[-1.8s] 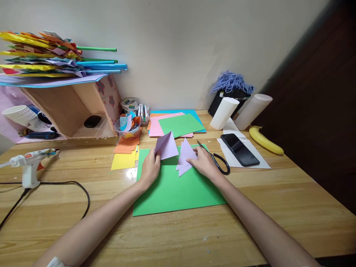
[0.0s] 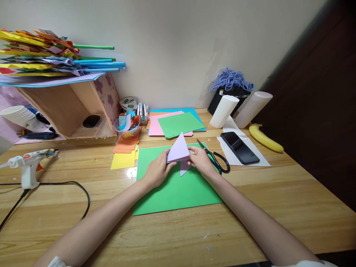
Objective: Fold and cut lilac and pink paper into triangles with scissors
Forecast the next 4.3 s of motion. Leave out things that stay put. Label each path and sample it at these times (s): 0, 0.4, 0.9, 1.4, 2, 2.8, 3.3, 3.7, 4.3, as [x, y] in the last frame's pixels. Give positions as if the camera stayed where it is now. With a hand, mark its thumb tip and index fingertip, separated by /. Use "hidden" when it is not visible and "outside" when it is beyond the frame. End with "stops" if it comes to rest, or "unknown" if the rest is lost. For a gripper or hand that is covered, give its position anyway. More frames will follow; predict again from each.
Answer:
folded lilac paper stack: [179, 149] [179, 149] [179, 148] [179, 149] [178, 150] [164, 143] [165, 141] [173, 144] [175, 145]
lilac paper triangle: [184, 167] [184, 167] [184, 167] [184, 167] [184, 167] [185, 161] [187, 149] [175, 153] hidden
left hand: [188, 166]/[185, 153] [188, 165]/[186, 154] [184, 166]/[186, 152] [181, 166]/[186, 152] [181, 165]/[185, 152] [169, 154]/[173, 152] [171, 158]/[174, 146] [177, 159]/[179, 144] [184, 161]/[184, 147]
right hand: [197, 158]/[193, 154] [196, 162]/[194, 157] [196, 163]/[197, 156] [195, 162]/[197, 156] [194, 161]/[196, 156] [198, 166]/[204, 159] [201, 150]/[206, 142] [196, 152]/[191, 148] [194, 154]/[188, 151]

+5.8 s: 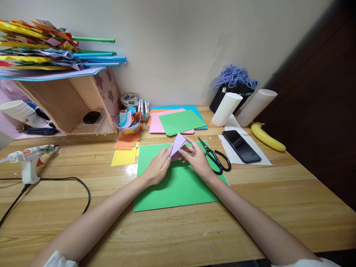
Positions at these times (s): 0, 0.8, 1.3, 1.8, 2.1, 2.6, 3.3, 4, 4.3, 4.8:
folded lilac paper stack: [178, 145] [178, 147] [178, 152] [177, 152] [176, 153] [176, 150] [174, 150] [170, 153] [170, 152] [172, 146]
left hand: [184, 161]/[188, 147] [181, 158]/[187, 149] [179, 154]/[181, 156] [180, 154]/[181, 155] [181, 155]/[181, 156] [179, 153]/[178, 157] [178, 150]/[176, 152] [184, 156]/[183, 154] [178, 150]/[180, 152] [170, 144]/[178, 142]
right hand: [193, 154]/[196, 140] [195, 151]/[196, 145] [200, 152]/[203, 140] [198, 152]/[198, 147] [195, 154]/[195, 148] [199, 149]/[199, 144] [198, 151]/[197, 154] [190, 159]/[192, 164] [190, 159]/[193, 164] [192, 155]/[195, 163]

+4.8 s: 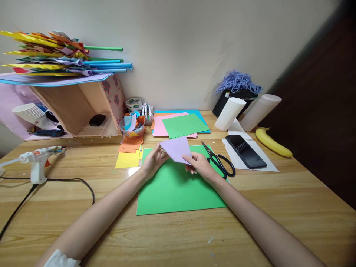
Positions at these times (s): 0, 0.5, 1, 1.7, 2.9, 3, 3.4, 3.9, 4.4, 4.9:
folded lilac paper stack: [176, 149] [177, 147] [175, 156] [176, 160] [175, 160] [177, 160] [171, 161] [169, 159] [175, 160] [174, 157]
left hand: [174, 147]/[182, 145] [173, 147]/[179, 141] [181, 154]/[182, 152] [187, 157]/[187, 156] [185, 156]/[189, 155] [185, 156]/[188, 155] [183, 154]/[188, 153] [184, 154]/[188, 153] [187, 157]/[189, 154] [181, 151]/[184, 154]
right hand: [195, 159]/[198, 166] [194, 160]/[197, 166] [196, 160]/[195, 165] [197, 160]/[196, 148] [202, 165]/[198, 164] [204, 162]/[200, 160] [194, 168]/[191, 165] [189, 173]/[187, 171] [196, 159]/[196, 164] [200, 156]/[200, 155]

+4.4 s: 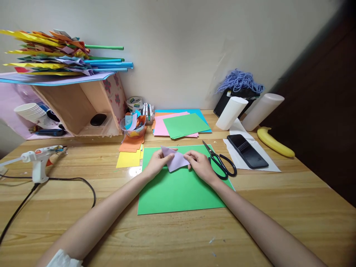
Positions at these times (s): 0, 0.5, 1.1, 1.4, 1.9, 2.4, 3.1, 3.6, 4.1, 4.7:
folded lilac paper stack: [176, 159] [175, 157] [215, 135] stops
green paper sheet: [186, 125] [186, 125] [186, 125] [186, 125] [185, 123] [174, 144] [183, 172] [185, 166] [179, 148] [189, 123]
left hand: [188, 157]/[190, 154] [182, 151]/[185, 154] [185, 152]/[187, 155] [185, 152]/[188, 157] [185, 153]/[189, 159] [169, 142]/[181, 149] [176, 156]/[176, 156] [174, 155]/[177, 153] [168, 147]/[175, 143] [165, 143]/[178, 144]
right hand: [197, 159]/[197, 164] [201, 156]/[201, 155] [226, 145]/[230, 141] [203, 143]/[203, 138] [192, 137]/[191, 136] [214, 155]/[200, 156] [218, 170]/[211, 169] [226, 154]/[221, 152] [219, 154]/[222, 141] [222, 123]/[221, 117]

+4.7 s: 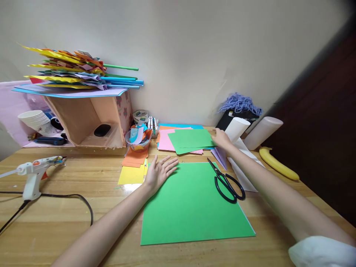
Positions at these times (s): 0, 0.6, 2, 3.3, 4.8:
green paper sheet: [194, 139] [194, 139] [204, 136] [195, 133] [202, 138]
green paper sheet: [184, 149] [184, 149] hidden [193, 135] [189, 148]
pink paper sheets: [166, 140] [166, 140] [177, 133] [179, 140] [150, 146]
left hand: [171, 159]/[184, 160] [173, 159]/[187, 160] [174, 160]/[188, 163] [180, 144]/[177, 139] [152, 161]/[142, 159]
right hand: [226, 140]/[225, 134] [204, 160]/[200, 147] [206, 140]/[205, 146] [212, 143]/[210, 143] unknown

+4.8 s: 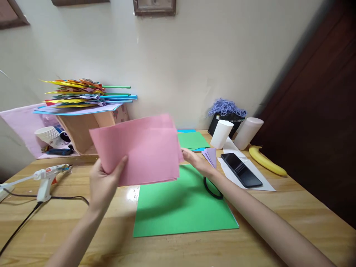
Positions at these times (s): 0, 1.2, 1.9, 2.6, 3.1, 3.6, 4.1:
pink paper sheets: [141, 151] [180, 169] [175, 163] [176, 188] [177, 197] [176, 191] [174, 185]
black scissors: [211, 186] [211, 186] [211, 186] [212, 175] [215, 173] stops
left hand: [140, 162]/[134, 162] [179, 178]/[174, 172] [173, 170]/[171, 170] [176, 180]/[171, 168] [177, 181]/[172, 171] [174, 177]/[170, 170] [170, 173]/[166, 170]

